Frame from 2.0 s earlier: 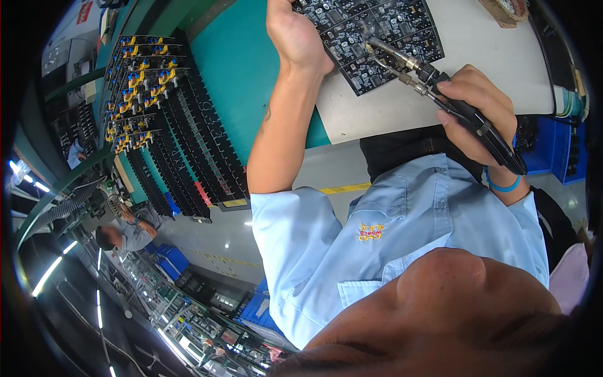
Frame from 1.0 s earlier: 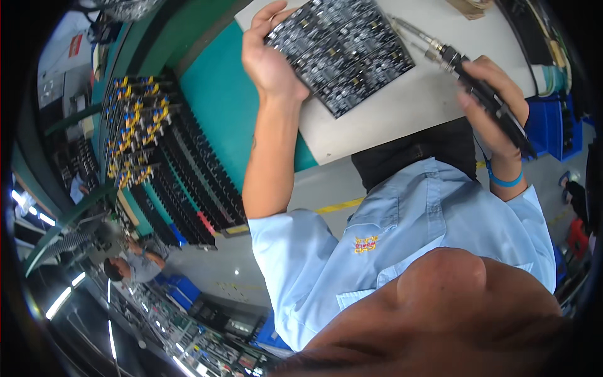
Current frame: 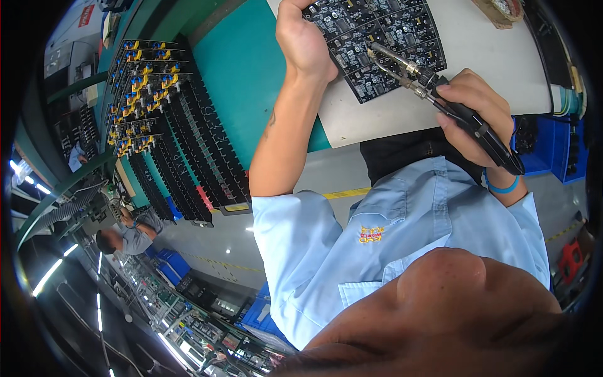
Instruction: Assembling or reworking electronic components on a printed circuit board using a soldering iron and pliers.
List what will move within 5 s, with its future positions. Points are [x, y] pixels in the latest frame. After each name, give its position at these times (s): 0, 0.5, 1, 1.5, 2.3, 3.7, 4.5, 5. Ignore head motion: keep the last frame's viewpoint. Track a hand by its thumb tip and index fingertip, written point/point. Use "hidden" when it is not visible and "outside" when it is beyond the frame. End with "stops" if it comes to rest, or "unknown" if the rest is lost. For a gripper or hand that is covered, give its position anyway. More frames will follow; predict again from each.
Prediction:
black circuit board panel with yellow and blue components: [374, 41] [374, 42] [374, 42] [372, 43] [378, 42] [379, 43] [385, 42] [386, 40]
black soldering iron with solder feeder: [457, 108] [455, 106] [520, 87] [505, 78] [501, 78] [464, 116] [520, 82] [465, 107]
right hand: [444, 120]/[436, 92] [443, 117]/[433, 90] [494, 89]/[503, 60] [487, 84]/[502, 56] [481, 85]/[494, 56] [453, 119]/[446, 96] [501, 80]/[515, 57] [453, 116]/[450, 89]

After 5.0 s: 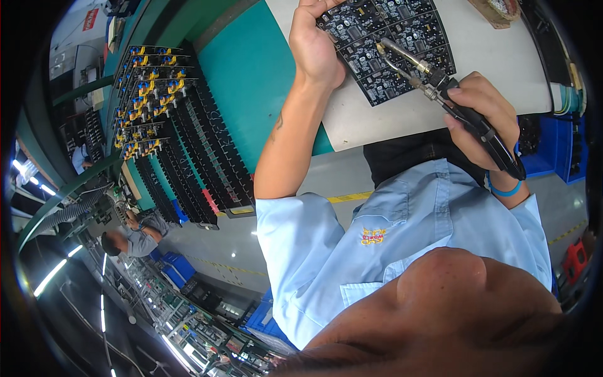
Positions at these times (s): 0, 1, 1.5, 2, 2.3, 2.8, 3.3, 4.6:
black soldering iron with solder feeder: [464, 108] [457, 101] [458, 100] [458, 98] [472, 101] [538, 75] [463, 100] [522, 80]
right hand: [452, 118]/[448, 92] [443, 107]/[433, 77] unknown

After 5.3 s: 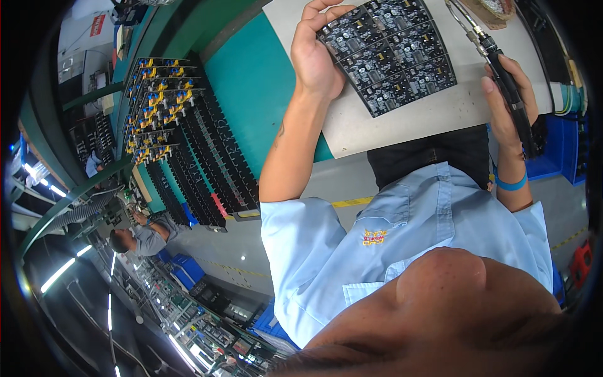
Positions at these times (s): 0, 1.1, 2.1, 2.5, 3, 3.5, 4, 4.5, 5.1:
black soldering iron with solder feeder: [501, 77] [500, 85] [482, 85] [482, 87] [482, 89] [482, 92] [481, 93] [480, 90] [479, 87]
left hand: [327, 17]/outside [304, 13]/outside [304, 18]/[330, 1] unknown
right hand: [483, 82]/[497, 56] [474, 83]/[484, 55] [460, 88]/[464, 65] [460, 89]/[465, 66] stops

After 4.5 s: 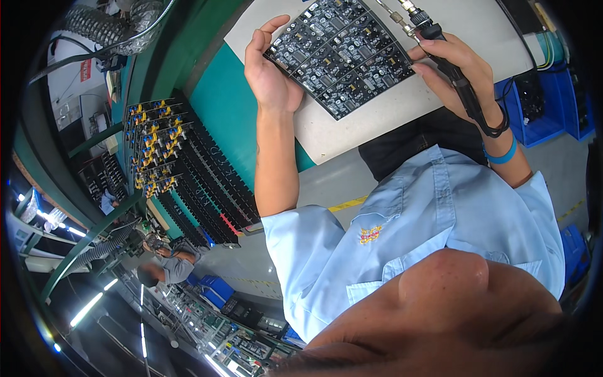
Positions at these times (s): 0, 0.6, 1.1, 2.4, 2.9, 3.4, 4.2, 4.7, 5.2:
black circuit board panel with yellow and blue components: [339, 54] [338, 55] [333, 55] [343, 49] [348, 50] [349, 57] [351, 63] [344, 78] [340, 114]
black soldering iron with solder feeder: [447, 64] [444, 61] [441, 57] [434, 45] [433, 45] [438, 54] [435, 54] [443, 52] [454, 71]
left hand: [255, 34]/[284, 16] [251, 35]/[280, 16] [254, 28]/[274, 8] [274, 28]/[286, 5] [273, 34]/[285, 11] [268, 43]/[281, 19] [270, 66]/[280, 28] [266, 102]/[266, 75] [271, 153]/[271, 115]

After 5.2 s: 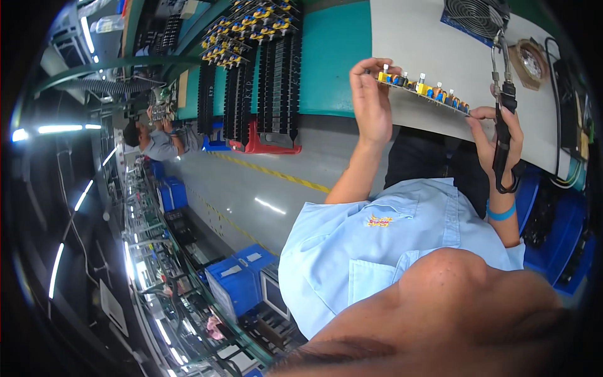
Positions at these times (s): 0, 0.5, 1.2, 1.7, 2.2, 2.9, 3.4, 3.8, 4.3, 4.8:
black circuit board panel with yellow and blue components: [422, 92] [421, 93] [445, 102] [448, 88] [436, 75] [420, 78] [420, 96] [427, 95] [269, 78] [207, 75]
black soldering iron with solder feeder: [505, 123] [508, 104] [522, 120] [523, 103] [527, 77] [495, 65] [480, 100] [515, 118] [524, 105] [528, 110]
left hand: [361, 79]/[376, 61] [375, 98]/[378, 86] [422, 122]/[408, 112] [450, 141]/[430, 122] [455, 159]/[437, 130] [455, 123]/[381, 63] [450, 115]/[376, 60] [463, 123]/[391, 60] [317, 76]/[233, 79] [228, 69]/[186, 83]
right hand: [469, 122]/[495, 105] [478, 108]/[507, 86] [485, 124]/[518, 94] [485, 96]/[518, 67] [481, 56]/[510, 25] [460, 71]/[480, 33] [445, 109]/[472, 82] [472, 125]/[505, 95] [500, 100]/[517, 77] [508, 105]/[523, 87]

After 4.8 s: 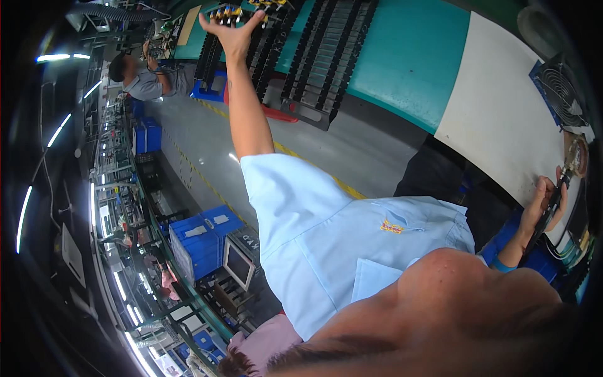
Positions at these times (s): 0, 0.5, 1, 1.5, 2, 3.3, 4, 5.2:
black circuit board panel with yellow and blue components: [232, 16] [245, 0] [250, 1] [257, 1] stops
black soldering iron with solder feeder: [556, 196] [556, 195] [556, 199] [555, 201] [552, 180] [550, 188] [552, 194] [540, 217]
black circuit board panel with yellow and blue components: outside outside outside outside outside [567, 144] [540, 115] [539, 141]
left hand: [260, 16]/[199, 20] [270, 8]/outside [276, 6]/outside [272, 17]/[221, 11] outside [511, 94]/[539, 86] [516, 48]/[544, 102] [487, 70]/[524, 82]
right hand: [542, 182]/[560, 176] [546, 180]/[562, 174] [545, 181]/[563, 176] [545, 177]/[562, 173] [537, 169]/[557, 160] [534, 179]/[555, 171] [540, 169]/[562, 164] [536, 172]/[555, 170]

